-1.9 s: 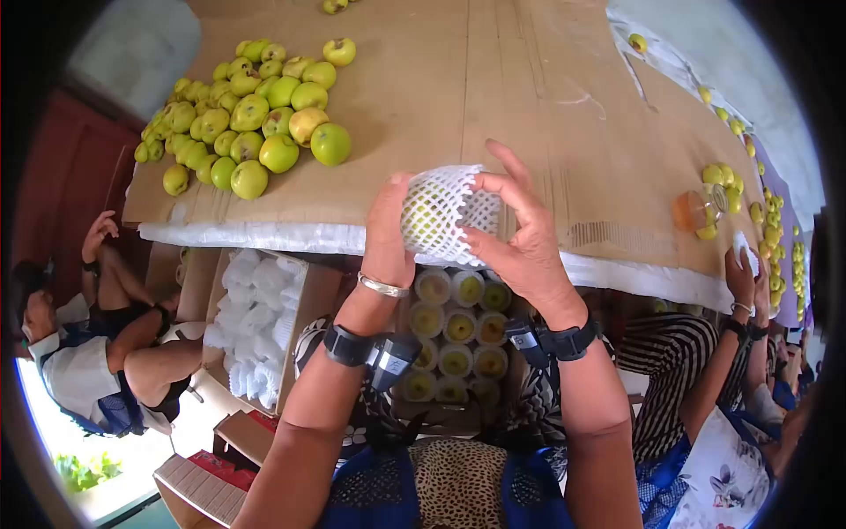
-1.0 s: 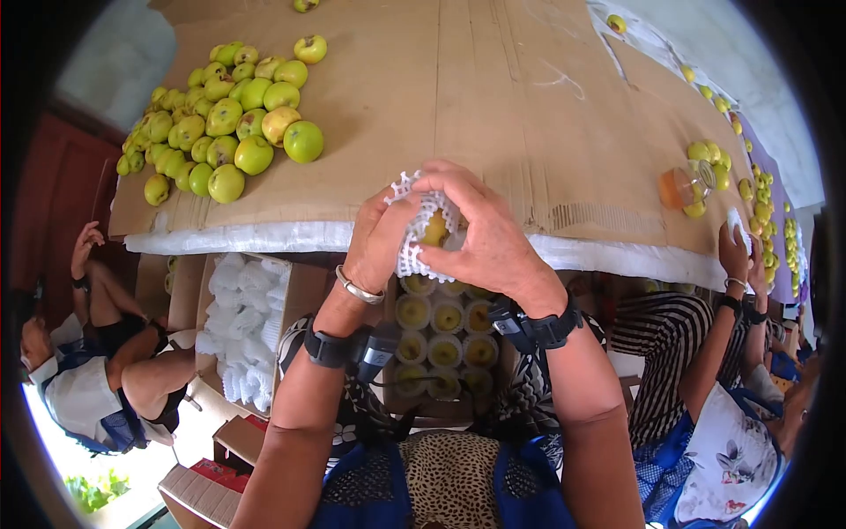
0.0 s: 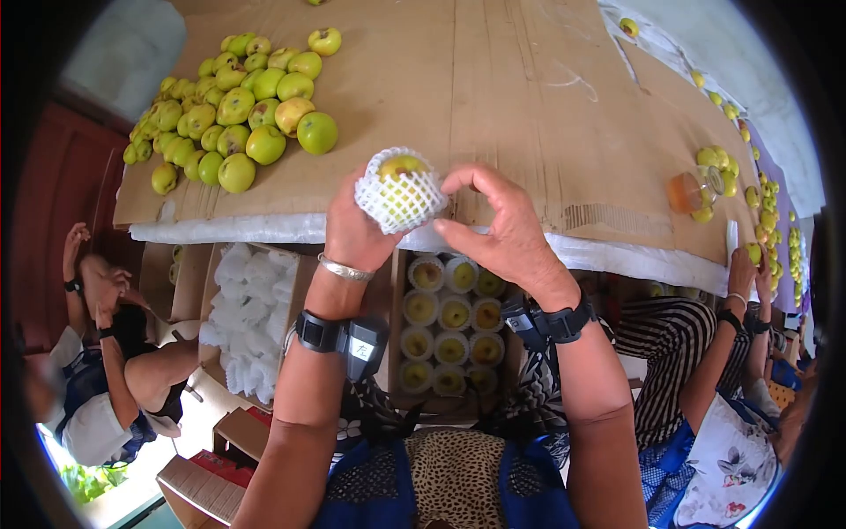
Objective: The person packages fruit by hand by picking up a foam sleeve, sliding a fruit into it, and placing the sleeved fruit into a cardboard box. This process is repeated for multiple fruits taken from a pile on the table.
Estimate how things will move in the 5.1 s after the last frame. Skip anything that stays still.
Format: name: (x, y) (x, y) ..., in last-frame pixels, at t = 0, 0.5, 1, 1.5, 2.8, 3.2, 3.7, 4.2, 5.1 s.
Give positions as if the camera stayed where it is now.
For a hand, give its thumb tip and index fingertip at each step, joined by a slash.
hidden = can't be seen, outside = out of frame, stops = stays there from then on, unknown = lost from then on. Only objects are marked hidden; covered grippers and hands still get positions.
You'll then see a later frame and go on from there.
yellow-green apple: (400, 185) (410, 192) (402, 179) (392, 188) (433, 189) (432, 209) (448, 217) (457, 240) (486, 272)
white foam net sleeve: (400, 194) (410, 201) (398, 192) (393, 194) (432, 202) (428, 220) (440, 228) (448, 242) (484, 274)
left hand: (358, 168)/(399, 152) (374, 170)/(409, 164) (364, 173)/(397, 150) (343, 177)/(387, 150) (393, 176)/(426, 158) (374, 167)/(394, 166) (413, 188)/(424, 191) (406, 185)/(424, 197) (350, 192)/(355, 201)
right hand: (450, 222)/(449, 182) (435, 226)/(443, 193) (429, 224)/(434, 210) (403, 255)/(450, 151) (411, 233)/(436, 159) (396, 251)/(424, 153) (428, 255)/(415, 194) (438, 275)/(444, 207) (483, 288)/(502, 266)

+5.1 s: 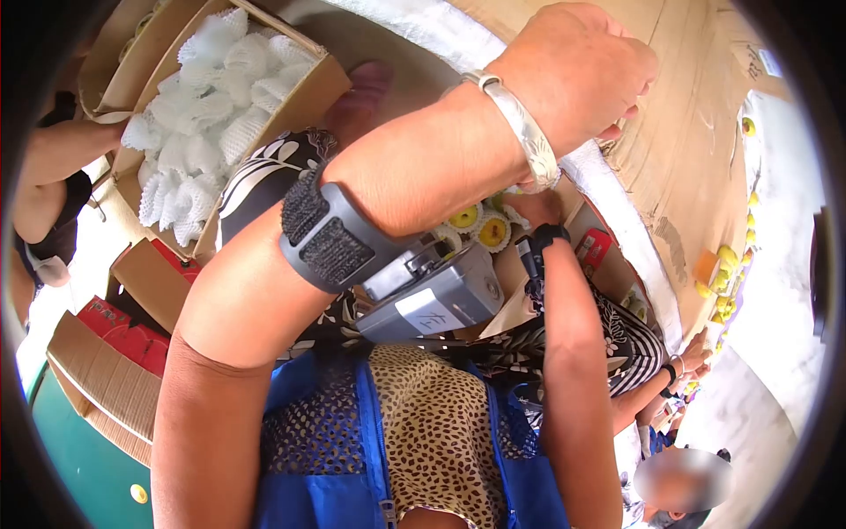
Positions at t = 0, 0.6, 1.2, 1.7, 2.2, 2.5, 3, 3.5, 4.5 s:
yellow-green apple: (538, 205) (513, 195) (524, 214) (525, 211) (522, 214) (523, 215) (519, 211) (523, 213) (534, 219)
white foam net sleeve: (535, 207) (512, 197) (523, 215) (523, 212) (520, 217) (521, 218) (516, 212) (521, 214) (532, 220)
left hand: (642, 51)/(638, 66) (646, 100)/(640, 107) (643, 87)/(643, 91) (653, 89)/(650, 96) (657, 97)/(654, 104) (654, 100)/(651, 107) (652, 100)/(649, 102) (648, 105)/(648, 108) (655, 98)/(654, 100)
right hand: (502, 197)/(528, 186) (494, 195)/(534, 192) (526, 206)/(529, 204) (512, 196)/(523, 188) (498, 189)/(508, 170) (498, 184)/(508, 177) (492, 174)/(502, 179) (493, 173)/(499, 180) (518, 185)/(521, 190)

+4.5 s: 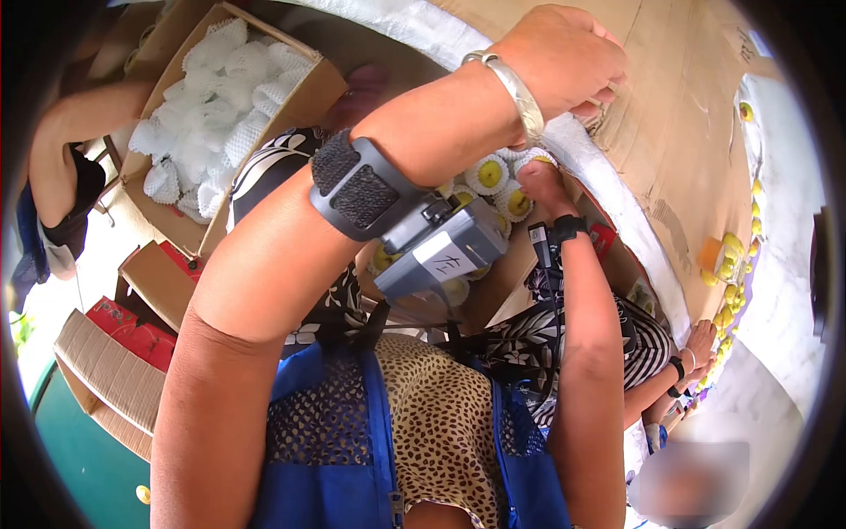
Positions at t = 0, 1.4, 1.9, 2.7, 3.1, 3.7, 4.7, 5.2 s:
left hand: (618, 63)/(618, 66) outside (313, 109)/(313, 74) (245, 75)/(236, 67) (258, 76)/(248, 66) (262, 73)/(253, 64) unknown
right hand: (514, 177)/(518, 182) (435, 261)/(444, 260) (588, 157)/(584, 136) (666, 173)/(662, 152) (655, 170)/(652, 147) (659, 181)/(653, 158) (649, 170)/(643, 146) (649, 175)/(644, 152)

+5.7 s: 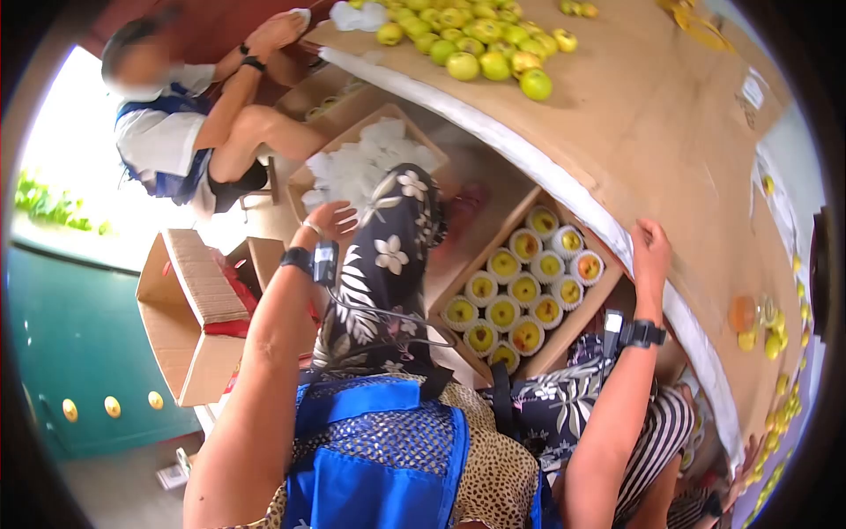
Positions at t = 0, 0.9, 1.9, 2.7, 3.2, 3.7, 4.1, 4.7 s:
white foam net sleeve: hidden hidden (329, 167) (444, 218) (450, 231) (455, 237) (478, 232) (491, 222)
left hand: (342, 199)/(352, 203) (347, 230)/(350, 232) (320, 173)/(333, 157) (437, 231)/(451, 225) (424, 212)/(442, 203) (433, 221)/(460, 224) (451, 233)/(453, 214) (465, 192)/(472, 185)
right hand: (636, 228)/(641, 223) (639, 240)/(640, 232) (374, 192)/(375, 180) (446, 246)/(457, 237) (468, 252)/(468, 253) (465, 249)/(454, 239) (473, 247)/(485, 245) (529, 240)/(515, 232)

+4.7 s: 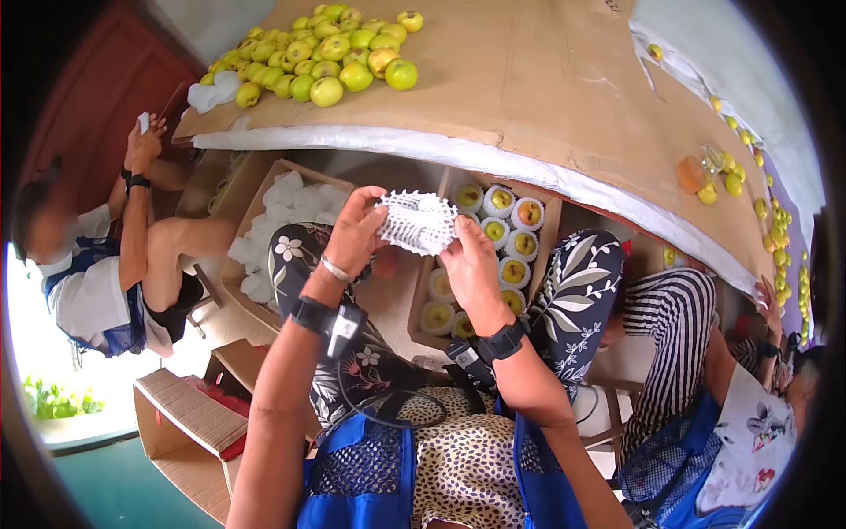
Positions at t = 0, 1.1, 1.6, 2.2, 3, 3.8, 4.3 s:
white foam net sleeve: (418, 222) (420, 211) (414, 229) (414, 232) (421, 230) (422, 232) (413, 260)
left hand: (381, 208)/(385, 199) (416, 238)/(412, 225) (385, 222)/(391, 217) (390, 223)/(386, 209) (413, 243)/(394, 203) (402, 233)/(397, 219) (422, 253)/(417, 223)
right hand: (461, 220)/(444, 220) (430, 239)/(438, 232) (448, 228)/(446, 231) (425, 245)/(425, 235) (452, 225)/(441, 227) (453, 223)/(452, 224) (429, 235)/(437, 212)

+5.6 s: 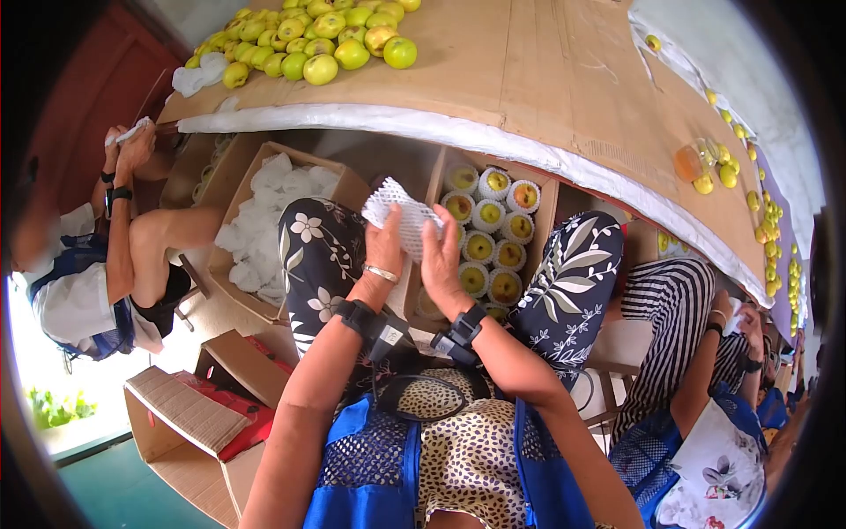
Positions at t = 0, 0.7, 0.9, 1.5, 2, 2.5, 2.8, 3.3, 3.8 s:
white foam net sleeve: (400, 216) (428, 232) (432, 230) (433, 243) (441, 256) (459, 231) (432, 221) stops
left hand: (395, 208)/(399, 200) (413, 239)/(415, 210) (406, 235)/(406, 226) (444, 296)/(448, 286) (451, 294)/(445, 287) (449, 262)/(446, 229) (422, 222)/(424, 213) (411, 223)/(411, 196) (408, 215)/(391, 191)
right hand: (428, 225)/(433, 209) (438, 207)/(445, 207) (444, 203)/(452, 209) (419, 242)/(411, 216) (440, 206)/(439, 207) (469, 191)/(464, 192) (439, 208)/(437, 198) (452, 203)/(439, 204) (436, 224)/(430, 217)

